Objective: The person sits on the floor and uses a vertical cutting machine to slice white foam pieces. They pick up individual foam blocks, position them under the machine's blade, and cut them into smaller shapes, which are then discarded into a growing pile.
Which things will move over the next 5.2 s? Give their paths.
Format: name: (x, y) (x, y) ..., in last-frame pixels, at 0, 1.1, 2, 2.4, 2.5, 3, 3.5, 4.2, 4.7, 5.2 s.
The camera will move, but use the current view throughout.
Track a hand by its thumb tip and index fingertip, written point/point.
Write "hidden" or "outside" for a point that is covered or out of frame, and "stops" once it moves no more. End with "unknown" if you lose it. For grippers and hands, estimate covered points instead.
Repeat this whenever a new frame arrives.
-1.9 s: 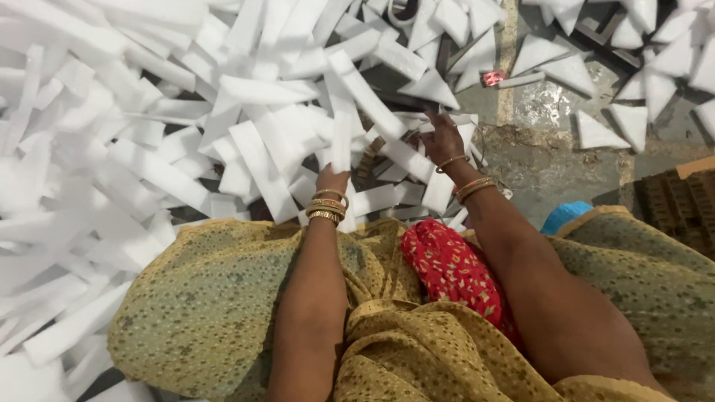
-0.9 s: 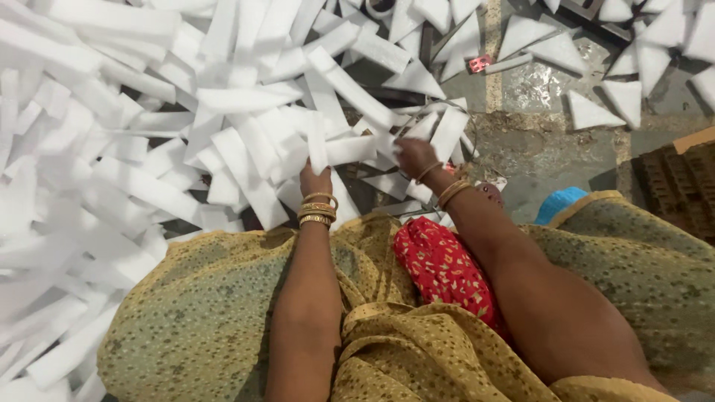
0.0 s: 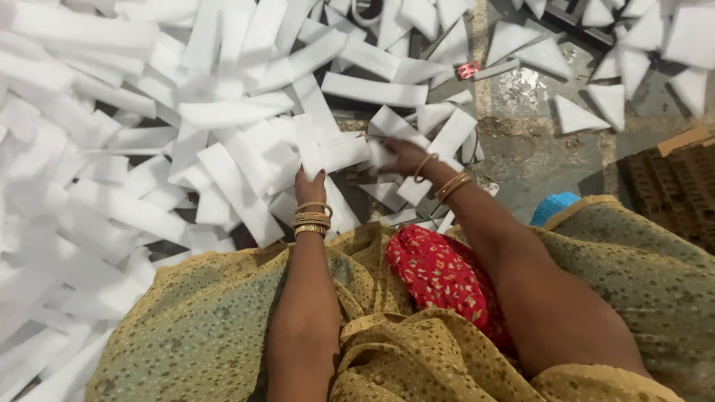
long white foam strip: (308, 147) (329, 137) (353, 151) (363, 157) (362, 144) (325, 135) (326, 129) (328, 121) (331, 139) (351, 153)
white foam triangle: hidden hidden hidden hidden hidden hidden hidden outside (439, 52) outside
left hand: (323, 170)/(306, 162) (342, 154)/(317, 146) (429, 159)/(412, 148) (365, 176)/(351, 165) (362, 172)/(347, 160) (336, 169)/(314, 149) (337, 157)/(321, 145) (346, 150)/(319, 143) (345, 141)/(324, 132) (359, 146)/(342, 134)
right hand: (378, 174)/(381, 145) (403, 193)/(379, 186) (581, 217)/(589, 202) (525, 103)/(523, 68) (484, 78)/(481, 49) (414, 129)/(421, 118) (420, 138)/(420, 129) outside (457, 32)/(461, 27) outside

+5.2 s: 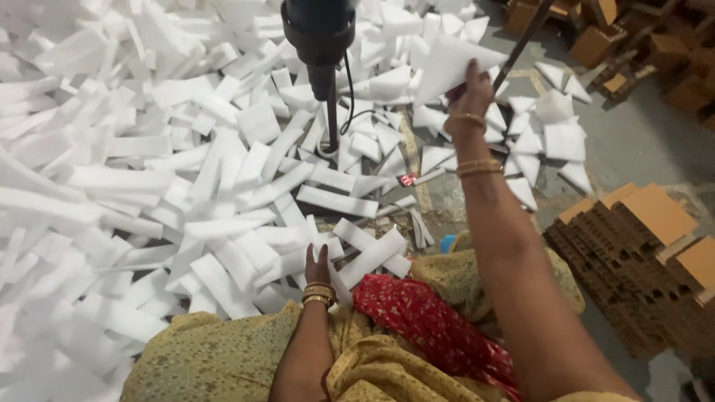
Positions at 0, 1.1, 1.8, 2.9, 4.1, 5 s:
long white foam strip: (321, 251) (318, 239) (315, 251) (312, 232) (327, 140) (325, 220)
white foam triangle: (452, 65) (332, 201) (321, 215) (325, 202) (342, 122) (340, 185)
left hand: (325, 242)/(311, 239) (309, 222)/(296, 206) (298, 217)/(289, 205) (308, 218)/(286, 191) (299, 104)/(313, 90) (304, 187)/(302, 163)
right hand: (468, 62)/(463, 65) (337, 191)/(336, 192) (338, 208)/(332, 209) (323, 196)/(308, 174) (336, 104)/(325, 87) (338, 178)/(324, 152)

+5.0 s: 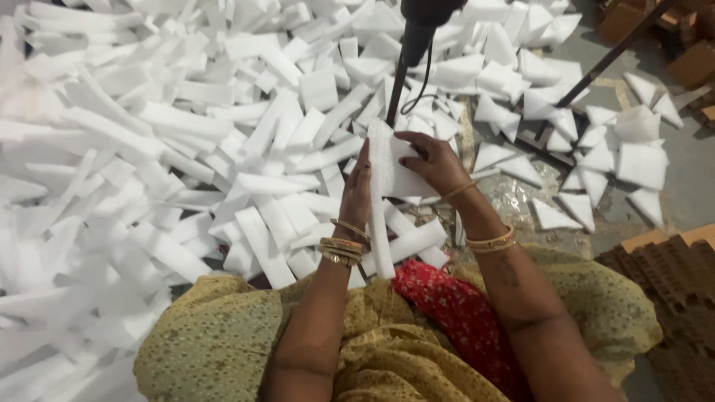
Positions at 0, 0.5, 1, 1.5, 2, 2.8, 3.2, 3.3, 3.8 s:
long white foam strip: (378, 201) (334, 184) (305, 197) (274, 208) (257, 195) (328, 215) (354, 213) (352, 217) (358, 219)
white foam triangle: (402, 171) (359, 188) (334, 192) (298, 192) (304, 210) (350, 219) (378, 228) (378, 232) (383, 235)
white foam triangle: hidden hidden (409, 160) (409, 160) (409, 160) (390, 161) (375, 189) (373, 192) (380, 195)
left hand: (366, 164)/(370, 139) (320, 166)/(330, 157) (293, 172)/(275, 166) (254, 185)/(221, 188) (267, 192)/(239, 187) (324, 185)/(312, 172) (352, 183)/(338, 159) (352, 185)/(338, 160) (357, 190)/(346, 163)
right hand: (403, 163)/(397, 134) (374, 189)/(371, 169) (410, 176)/(408, 166) (341, 249)/(341, 241) (422, 172)/(423, 169) (399, 154)/(403, 139) (373, 174)/(369, 156) (372, 176)/(366, 159) (377, 178)/(371, 160)

